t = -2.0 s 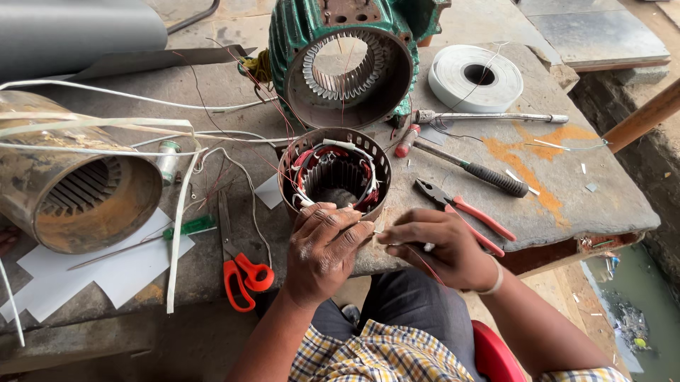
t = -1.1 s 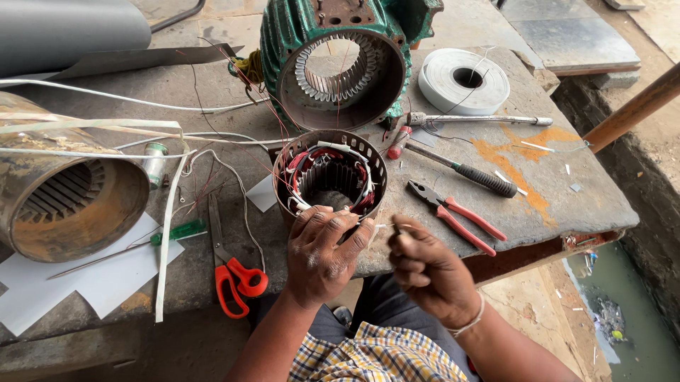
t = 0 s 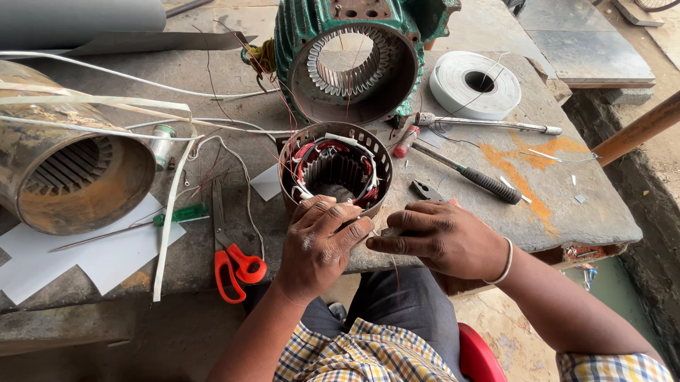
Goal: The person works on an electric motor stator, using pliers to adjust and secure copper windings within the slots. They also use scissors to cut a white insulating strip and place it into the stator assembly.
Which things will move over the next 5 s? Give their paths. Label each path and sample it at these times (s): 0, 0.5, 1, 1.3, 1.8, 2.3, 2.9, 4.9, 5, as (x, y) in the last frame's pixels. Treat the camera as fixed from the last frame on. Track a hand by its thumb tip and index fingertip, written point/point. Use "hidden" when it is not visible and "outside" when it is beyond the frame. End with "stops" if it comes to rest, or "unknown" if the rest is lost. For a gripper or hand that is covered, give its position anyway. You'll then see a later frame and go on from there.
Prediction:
left hand: (356, 228)/(370, 220) (357, 227)/(368, 222) (353, 227)/(366, 222) (353, 226)/(366, 223) (365, 230)/(365, 221) (360, 231)/(365, 221) (365, 230)/(362, 220) (364, 213)/(372, 200) (362, 220)/(372, 209)
right hand: (422, 259)/(372, 245) (409, 244)/(401, 237) (382, 271)/(403, 261) (380, 260)/(395, 254) (408, 255)/(397, 239) (398, 249)/(381, 227) (414, 246)/(409, 227) (365, 181)/(365, 167) unknown

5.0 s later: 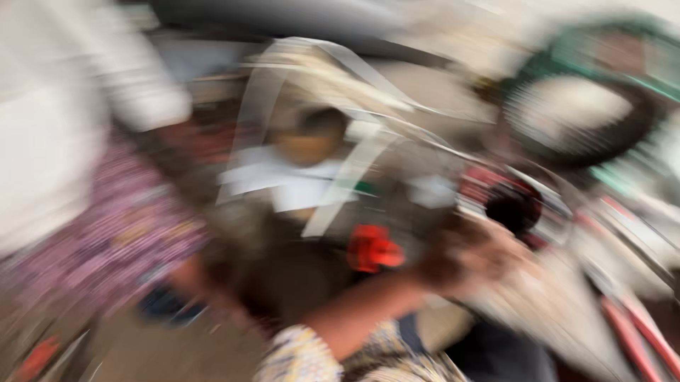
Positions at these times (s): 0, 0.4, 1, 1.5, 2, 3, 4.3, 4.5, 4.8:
small stator with copper windings and white sleeves: (512, 207) (529, 202) (508, 211) (511, 210) (511, 210) (511, 210) (500, 209) (505, 206) (529, 200)
small metal scraping blade: hidden hidden hidden hidden (445, 331) (670, 327) (611, 260) (649, 254) (670, 279)
left hand: (507, 266)/(525, 260) (507, 274)/(508, 258) (468, 214)/(471, 197) (439, 313)/(435, 308) outside (515, 359)/(521, 367) (535, 216)/(530, 215) (537, 218)/(536, 215) (490, 288)/(501, 277)

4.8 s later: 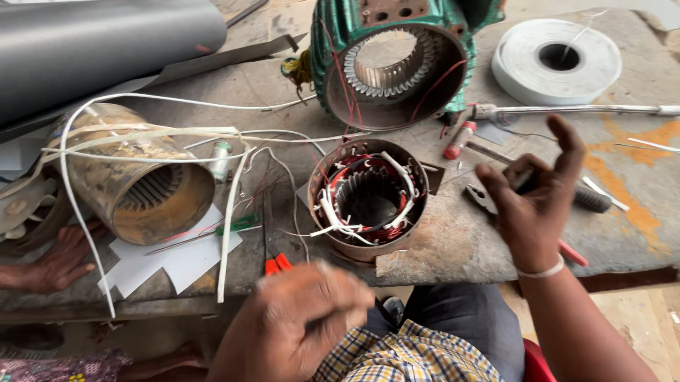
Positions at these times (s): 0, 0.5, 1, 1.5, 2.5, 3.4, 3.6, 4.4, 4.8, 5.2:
small metal scraping blade: (523, 180) (490, 205) (466, 212) hidden hidden hidden hidden hidden (446, 226) (439, 214)
left hand: (372, 297)/(376, 283) (412, 199)/(424, 196) (413, 207)/(430, 191) (417, 205)/(422, 194) (423, 204)/(430, 187) (421, 203)/(430, 183) (426, 206)/(426, 187) (426, 207)/(426, 191) (429, 199)/(428, 183) (428, 201)/(427, 178)
right hand: (468, 171)/(521, 131) (458, 213)/(469, 169) (462, 225)/(446, 202) (436, 219)/(431, 192) (441, 221)/(439, 195) (436, 233)/(448, 213) (438, 242)/(458, 227) (459, 239)/(466, 237) (454, 236)/(443, 209) (456, 218)/(438, 198)

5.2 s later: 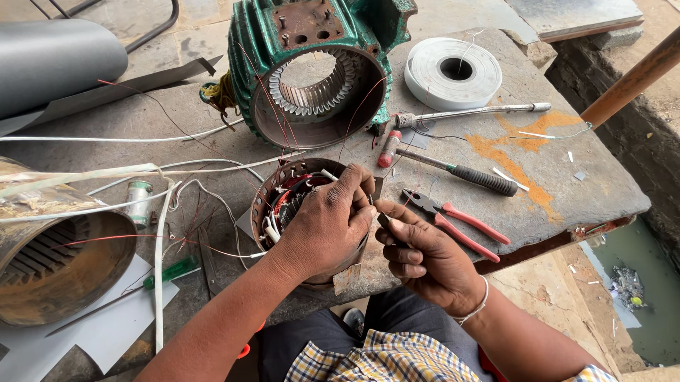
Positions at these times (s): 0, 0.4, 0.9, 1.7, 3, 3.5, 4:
small metal scraping blade: (384, 222) (401, 223) hidden hidden hidden hidden (395, 242)
right hand: (399, 223)/(379, 206) (412, 222)/(395, 204) (416, 235)/(403, 216) (410, 214)/(413, 209) (382, 231)/(393, 221) (410, 231)/(407, 223) (408, 245)/(388, 222)

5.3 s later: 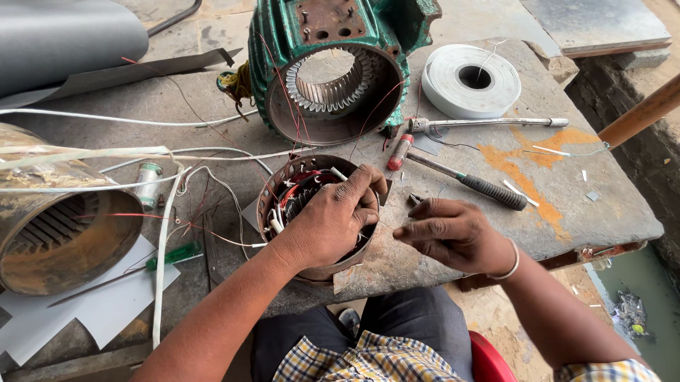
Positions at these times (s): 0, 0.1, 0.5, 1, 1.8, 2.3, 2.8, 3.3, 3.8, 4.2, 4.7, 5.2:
small metal scraping blade: hidden hidden hidden hidden hidden hidden (403, 247) hidden hidden hidden hidden (400, 218)
left hand: (376, 213)/(378, 190) (377, 214)/(379, 190) (375, 213)/(379, 189) (374, 212)/(377, 191) (379, 215)/(380, 189) (379, 207)/(389, 173) (376, 212)/(384, 190) stops
right hand: (408, 244)/(393, 233) (407, 239)/(390, 228) (418, 216)/(416, 205) (371, 232)/(385, 228) (391, 238)/(403, 225) (412, 234)/(409, 221) (414, 253)/(402, 223) (420, 235)/(408, 214) (412, 249)/(406, 220) (396, 237)/(388, 224) (421, 248)/(414, 217) (391, 238)/(400, 219)

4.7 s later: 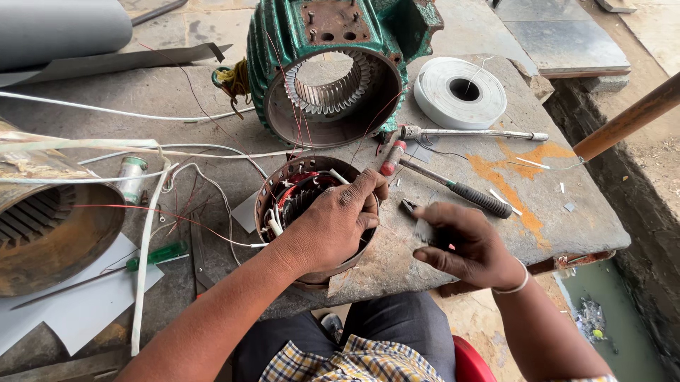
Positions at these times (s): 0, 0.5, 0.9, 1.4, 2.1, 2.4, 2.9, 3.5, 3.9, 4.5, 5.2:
small metal scraping blade: hidden (394, 222) hidden hidden hidden (395, 250) (381, 229) hidden hidden hidden hidden
left hand: (375, 218)/(382, 189) (374, 219)/(380, 192) (375, 218)/(378, 194) (368, 218)/(381, 189) (373, 222)/(376, 199) (369, 218)/(377, 198) (372, 214)/(377, 196) (372, 219)/(382, 191) (374, 218)/(382, 189) (428, 326)/(446, 311) outside/(425, 380)
right hand: (415, 252)/(410, 221) (386, 242)/(394, 223) (385, 243)/(402, 239) (393, 248)/(402, 233) (391, 245)/(395, 243) (404, 258)/(389, 236) (397, 237)/(384, 217) (408, 248)/(399, 226) (407, 247)/(384, 239) (452, 209)/(449, 185) (415, 232)/(418, 203)

